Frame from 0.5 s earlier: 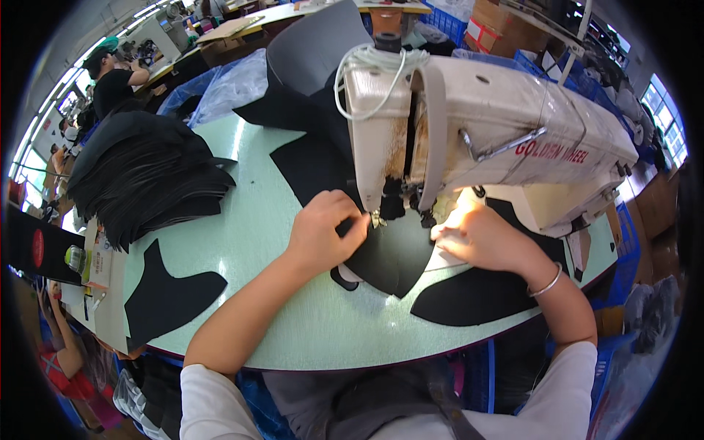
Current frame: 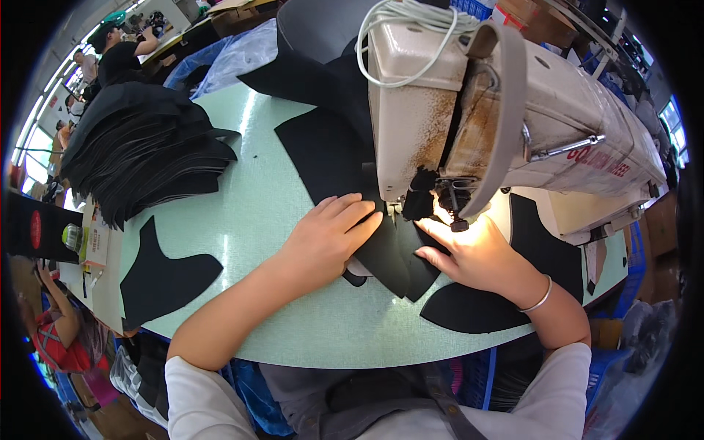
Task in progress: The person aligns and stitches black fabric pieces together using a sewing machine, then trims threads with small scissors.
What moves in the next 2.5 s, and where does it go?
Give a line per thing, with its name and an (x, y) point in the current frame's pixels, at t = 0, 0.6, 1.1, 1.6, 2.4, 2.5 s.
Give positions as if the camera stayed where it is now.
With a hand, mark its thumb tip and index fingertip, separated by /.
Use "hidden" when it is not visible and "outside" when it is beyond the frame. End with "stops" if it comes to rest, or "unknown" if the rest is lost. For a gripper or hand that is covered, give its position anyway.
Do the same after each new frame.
black fabric pieces layered together: (354, 196) (342, 213) (343, 215) (350, 216) stops
left hand: (354, 250)/(378, 218) (364, 278)/(390, 235) (357, 250)/(373, 212) (354, 261)/(373, 223) (352, 251)/(378, 217) (351, 251)/(378, 216)
right hand: (424, 257)/(431, 233) (433, 276)/(417, 240) (413, 259)/(409, 215) (424, 270)/(431, 244) (427, 259)/(442, 241) (428, 259)/(442, 241)

